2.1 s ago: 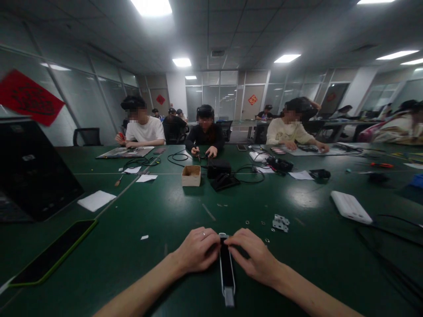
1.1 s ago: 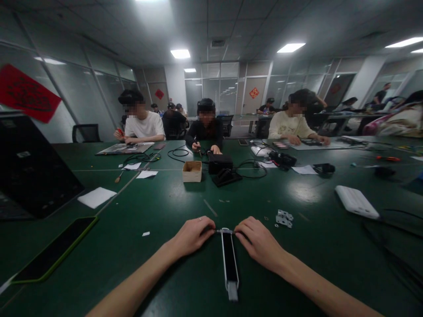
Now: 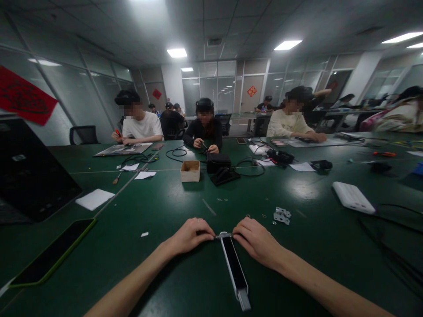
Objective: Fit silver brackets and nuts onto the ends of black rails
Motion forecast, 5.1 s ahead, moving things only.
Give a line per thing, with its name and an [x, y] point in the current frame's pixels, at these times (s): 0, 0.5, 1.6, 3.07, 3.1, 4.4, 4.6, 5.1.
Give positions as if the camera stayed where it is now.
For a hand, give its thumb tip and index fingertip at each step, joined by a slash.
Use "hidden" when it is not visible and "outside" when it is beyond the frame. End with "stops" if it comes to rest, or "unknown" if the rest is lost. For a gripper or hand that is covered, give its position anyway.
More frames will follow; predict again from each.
black rail with silver edges: [234, 268] [231, 269] [226, 264] stops
left hand: [214, 238]/[216, 239] [213, 237]/[214, 237] [217, 237]/[217, 233] [216, 236]/[216, 232] [216, 235]/[216, 231] [219, 236]/[221, 237] [209, 226]/[209, 228] [213, 233]/[211, 232]
right hand: [237, 235]/[232, 236] [237, 236]/[233, 236] [236, 235]/[232, 235] [271, 238]/[271, 236] [271, 238]/[271, 236] [233, 240]/[229, 241] [239, 230]/[235, 229] [238, 233]/[233, 231]

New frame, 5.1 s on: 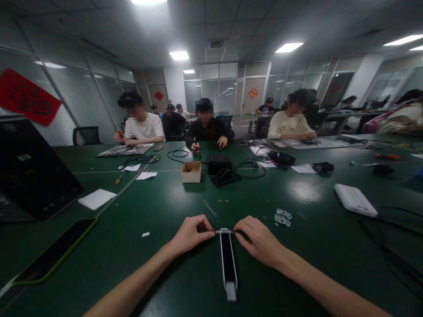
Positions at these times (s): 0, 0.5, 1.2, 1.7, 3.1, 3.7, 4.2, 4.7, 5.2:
left hand: [214, 234]/[211, 232] [216, 237]/[215, 234] [222, 237]/[219, 233] [220, 231]/[220, 230] [216, 228]/[218, 227] [216, 229]/[217, 228] [214, 229]/[217, 228] [232, 254]/[230, 245] [230, 248]/[228, 246]
right hand: [239, 234]/[234, 233] [238, 234]/[233, 234] [242, 232]/[238, 228] [263, 226]/[261, 226] [262, 230]/[263, 236] [262, 231]/[262, 235] [254, 230]/[254, 233] [237, 245]/[239, 252] [233, 245]/[236, 254]

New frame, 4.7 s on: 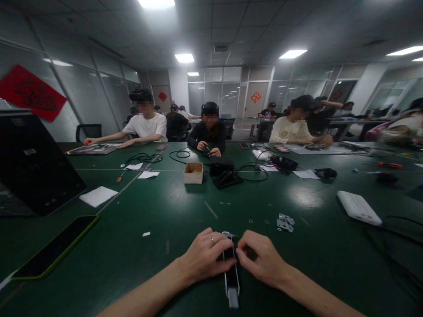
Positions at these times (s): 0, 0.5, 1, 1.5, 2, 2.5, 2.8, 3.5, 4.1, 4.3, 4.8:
silver bracket: [285, 226] [285, 226] [285, 226] [285, 226] [285, 226] [285, 226] [285, 226] [283, 225] [281, 225] [278, 222] [239, 239]
left hand: [234, 257]/[233, 248] [233, 251]/[231, 248] [232, 249]/[231, 246] [231, 247]/[230, 245] [225, 241]/[227, 239] [213, 239]/[217, 235] [216, 238]/[218, 236] [219, 239]/[221, 233] [218, 240]/[220, 232] [219, 240]/[220, 232] [227, 257]/[225, 245]
right hand: [240, 248]/[242, 255] [236, 248]/[239, 258] [234, 246]/[238, 261] [234, 244]/[242, 266] [236, 242]/[244, 263] [242, 235]/[240, 237] [240, 238]/[238, 239] [265, 214]/[264, 212] [280, 219]/[280, 223] [277, 217]/[278, 220] [245, 237]/[240, 236]

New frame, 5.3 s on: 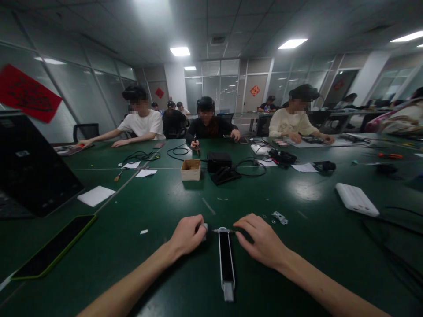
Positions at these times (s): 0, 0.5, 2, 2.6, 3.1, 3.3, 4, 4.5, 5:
silver bracket: [280, 217] [280, 217] [274, 216] [239, 224] [235, 229] [235, 229] [238, 233] [236, 238] [236, 238]
left hand: [203, 225]/[202, 232] [209, 226]/[211, 226] [210, 234]/[212, 232] stops
right hand: [239, 233]/[233, 228] [237, 234]/[233, 234] [273, 215]/[279, 222] [242, 229]/[243, 233] [237, 235]/[238, 239] [236, 235]/[237, 239] [237, 233]/[235, 233] [242, 224]/[238, 222] [250, 219]/[249, 220]

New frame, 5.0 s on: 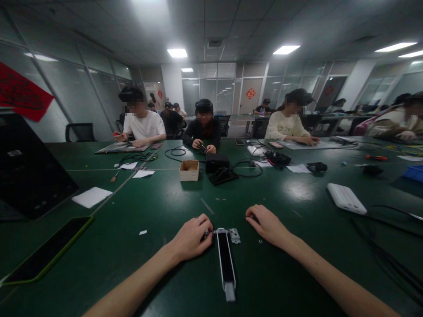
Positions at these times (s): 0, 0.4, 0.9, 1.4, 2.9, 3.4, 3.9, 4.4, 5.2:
small metal washer: [247, 217] [231, 230] [230, 231] [230, 232] hidden hidden hidden hidden hidden
small metal washer: [262, 215] [262, 215] [262, 215] [262, 215] [262, 215] [260, 214] [259, 214] [230, 237] [228, 238]
left hand: [210, 235]/[212, 234] [210, 235]/[212, 234] [211, 235]/[212, 234] [211, 235]/[212, 234] [212, 233]/[214, 232] [212, 233]/[214, 231] [212, 233]/[218, 217] [228, 248]/[232, 232] [228, 241]/[234, 228]
right hand: [248, 218]/[247, 219] [236, 233]/[232, 232] [236, 234]/[230, 232] [236, 233]/[231, 233] [236, 231]/[232, 229] [265, 212]/[261, 210] [258, 217]/[257, 218] [233, 237]/[232, 240] [231, 239]/[231, 243]

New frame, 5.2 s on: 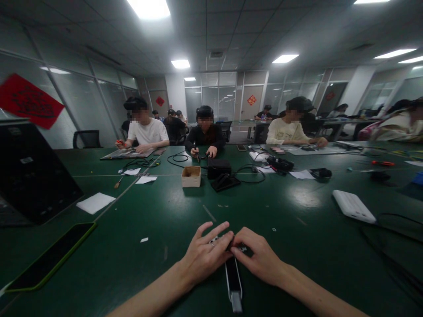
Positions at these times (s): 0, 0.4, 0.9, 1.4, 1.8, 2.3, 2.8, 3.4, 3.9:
small metal washer: [274, 229] [274, 229] [274, 229] [274, 229] [274, 229] [274, 229] [274, 227] [238, 231] [238, 236]
left hand: [231, 250]/[236, 237] [231, 247]/[232, 238] [228, 246]/[232, 243] [215, 237]/[215, 238] [215, 242]/[217, 240] [216, 240]/[219, 237] stops
right hand: [234, 248]/[234, 252] [234, 245]/[234, 250] [233, 246]/[229, 247] [239, 239]/[234, 240] [240, 239]/[236, 239] [243, 235]/[240, 234] [275, 228]/[276, 230] [243, 239]/[236, 234] [242, 240]/[239, 239]

